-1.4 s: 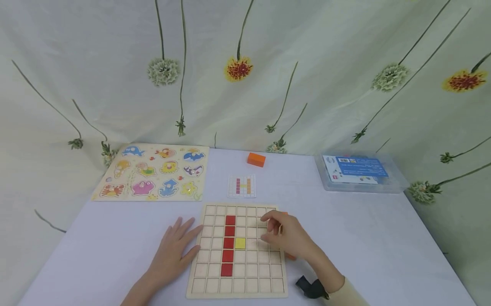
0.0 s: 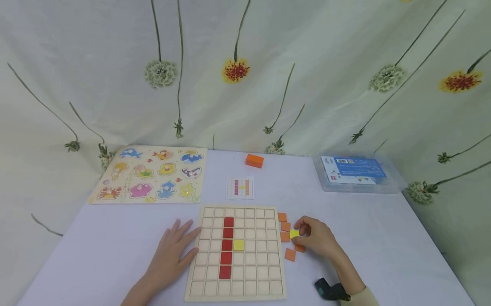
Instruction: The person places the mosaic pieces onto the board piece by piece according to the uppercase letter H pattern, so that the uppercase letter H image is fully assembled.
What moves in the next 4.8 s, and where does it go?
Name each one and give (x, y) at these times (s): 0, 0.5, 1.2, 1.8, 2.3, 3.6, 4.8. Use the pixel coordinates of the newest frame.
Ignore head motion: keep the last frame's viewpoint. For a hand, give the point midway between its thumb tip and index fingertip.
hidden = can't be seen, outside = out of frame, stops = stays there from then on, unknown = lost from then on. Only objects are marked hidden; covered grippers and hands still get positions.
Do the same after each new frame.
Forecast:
yellow square tile: (295, 234) (294, 232) (297, 229) (301, 224) (292, 221) (252, 243) (250, 246)
right hand: (284, 234) (286, 234) (289, 231) (293, 226) (285, 224) (246, 245) (289, 226)

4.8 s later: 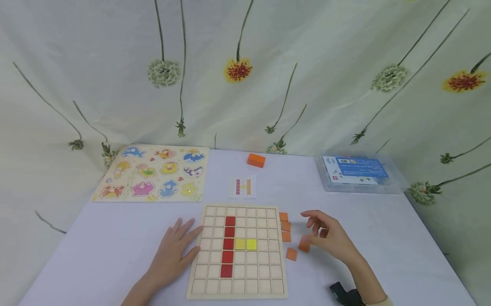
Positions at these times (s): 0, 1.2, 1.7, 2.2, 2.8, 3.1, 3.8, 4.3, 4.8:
orange square tile: (304, 246) (304, 246) (304, 245) (307, 241) (294, 220) (277, 216) (263, 220) stops
right hand: (291, 226) (294, 247) (296, 246) (300, 241) (287, 222) (269, 218) (255, 221) stops

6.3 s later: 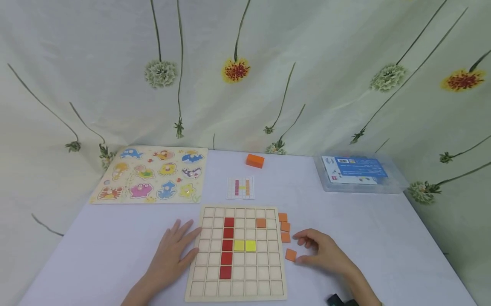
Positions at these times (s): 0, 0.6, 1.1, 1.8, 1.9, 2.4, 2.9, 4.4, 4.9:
orange square tile: (291, 255) (290, 254) (294, 249) (295, 232) (294, 229) (274, 227) (263, 232) stops
right hand: (284, 249) (282, 254) (286, 250) (288, 233) (286, 231) (267, 228) (256, 234) (280, 209) (277, 216)

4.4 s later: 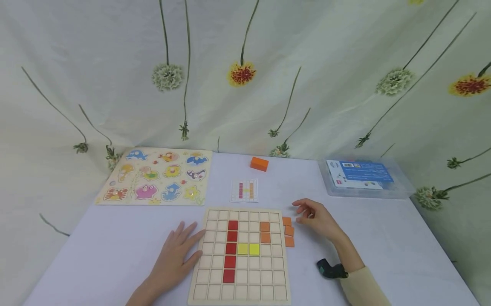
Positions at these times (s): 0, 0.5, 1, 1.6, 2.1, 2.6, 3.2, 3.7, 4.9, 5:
orange square tile: (287, 221) (287, 221) (287, 221) (287, 220) (290, 217) (294, 216) (280, 237) (269, 247) (266, 249) (266, 249)
right hand: (284, 212) (281, 219) (280, 220) (279, 220) (283, 218) (288, 219) (272, 239) (261, 249) (271, 233) (278, 227)

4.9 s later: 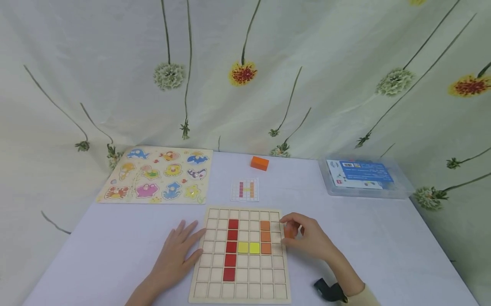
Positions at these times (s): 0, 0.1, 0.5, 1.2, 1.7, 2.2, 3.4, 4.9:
orange square tile: (289, 231) (289, 231) (289, 231) (289, 231) (289, 231) (288, 231) (288, 226) (272, 250)
right hand: (271, 232) (278, 226) (288, 221) (284, 229) (284, 231) (283, 230) (278, 227) (262, 253)

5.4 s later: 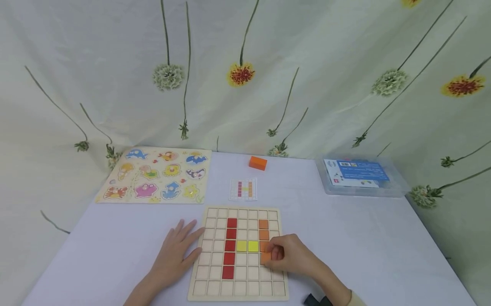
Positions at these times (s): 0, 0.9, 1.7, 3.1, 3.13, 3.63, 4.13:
right hand: (256, 260) (272, 234) (285, 237) (281, 241) (280, 241) (283, 238) (287, 235)

